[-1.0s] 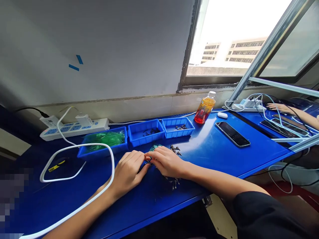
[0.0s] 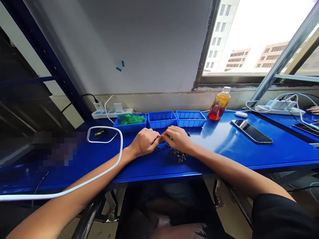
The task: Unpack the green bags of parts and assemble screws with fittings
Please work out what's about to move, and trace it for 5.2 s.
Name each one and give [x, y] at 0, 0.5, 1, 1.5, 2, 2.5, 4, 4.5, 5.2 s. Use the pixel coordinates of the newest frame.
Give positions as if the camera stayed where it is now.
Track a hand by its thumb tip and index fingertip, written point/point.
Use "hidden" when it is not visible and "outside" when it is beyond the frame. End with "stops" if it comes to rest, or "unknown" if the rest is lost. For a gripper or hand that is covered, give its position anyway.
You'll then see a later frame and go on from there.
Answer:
black screw with fitting: [160, 137] [159, 120] [162, 127] stops
left hand: [159, 137]/[157, 139] [157, 122]/[155, 126] [160, 127]/[159, 133] [160, 128]/[160, 131] [161, 128]/[161, 128] [159, 128]/[160, 128] [160, 129]/[160, 131] [161, 129]/[161, 129] [159, 128]/[158, 132]
right hand: [160, 134]/[163, 138] [162, 122]/[160, 121] [164, 126]/[162, 127] [164, 127]/[165, 131] [164, 126]/[162, 128] [163, 127]/[162, 128] [164, 129]/[162, 127] [164, 127]/[164, 129] [165, 128]/[162, 126]

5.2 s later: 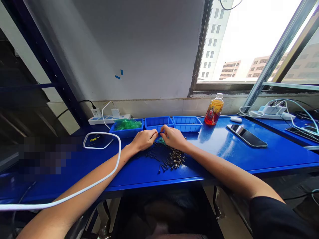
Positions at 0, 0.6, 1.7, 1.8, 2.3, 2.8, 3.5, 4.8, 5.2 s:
black screw with fitting: [159, 133] [159, 133] [159, 134] [159, 134] [159, 134] [159, 133] [159, 132] [173, 118] hidden
left hand: [156, 134]/[156, 138] [158, 135]/[157, 137] [157, 136]/[157, 139] [157, 136]/[156, 139] [158, 136]/[158, 138] [157, 134]/[156, 138] [158, 134]/[156, 139] [165, 144]/[168, 141] [164, 146]/[164, 145]
right hand: [162, 134]/[160, 132] [161, 134]/[161, 136] [161, 134]/[161, 137] [160, 135]/[160, 137] [161, 134]/[162, 138] [161, 134]/[162, 135] [162, 133]/[159, 131] [174, 119]/[171, 120] [172, 122]/[169, 124]

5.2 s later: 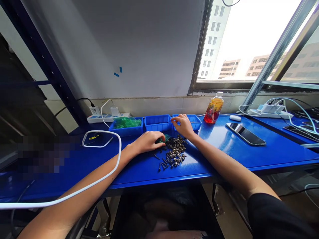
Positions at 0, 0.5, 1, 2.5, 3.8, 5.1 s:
small green plastic bag: [164, 138] [163, 135] [158, 127] [155, 124] [156, 127] [156, 127]
left hand: [164, 145]/[164, 143] [161, 136]/[161, 137] [157, 120]/[153, 124] [155, 124]/[151, 118] [159, 130]/[158, 122] [159, 131]/[157, 122]
right hand: [172, 121]/[169, 122] [162, 128]/[160, 131] [161, 124]/[159, 125] [159, 131]/[159, 126] [159, 134]/[160, 131] [161, 132]/[160, 132]

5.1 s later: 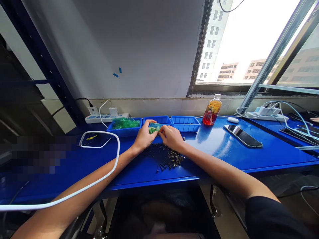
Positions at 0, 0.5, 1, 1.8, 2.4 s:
left hand: [157, 132]/[156, 123] [158, 131]/[158, 126] [156, 130]/[157, 127] [153, 134]/[160, 131] [160, 127]/[157, 128]
right hand: [159, 133]/[159, 133] [160, 133]/[160, 133] [160, 133]/[161, 134] [163, 124]/[161, 124] [161, 130]/[156, 128]

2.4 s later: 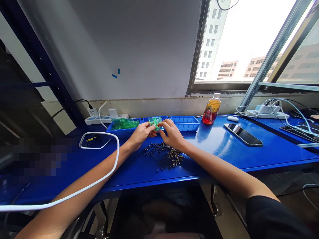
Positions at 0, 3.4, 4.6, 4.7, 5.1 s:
small green plastic bag: [155, 123] [127, 119] hidden hidden hidden
left hand: [159, 126]/[157, 128] [125, 114]/[123, 117] [151, 157]/[156, 140] [149, 173]/[155, 141] [162, 180]/[167, 140]
right hand: [160, 130]/[155, 128] [165, 135]/[165, 134] [174, 139]/[170, 133] [178, 154]/[171, 135] [174, 177]/[165, 139]

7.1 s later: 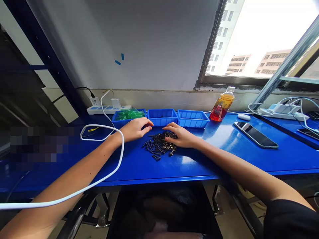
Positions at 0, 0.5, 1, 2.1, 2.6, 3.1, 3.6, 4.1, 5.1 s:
left hand: [153, 128]/[153, 126] [151, 133]/[150, 135] [155, 125]/[155, 125] stops
right hand: [163, 139]/[160, 130] [158, 134]/[156, 128] [157, 127]/[157, 124] [156, 125]/[158, 129] [156, 126]/[156, 126] [155, 127]/[155, 128] [154, 128]/[156, 129] stops

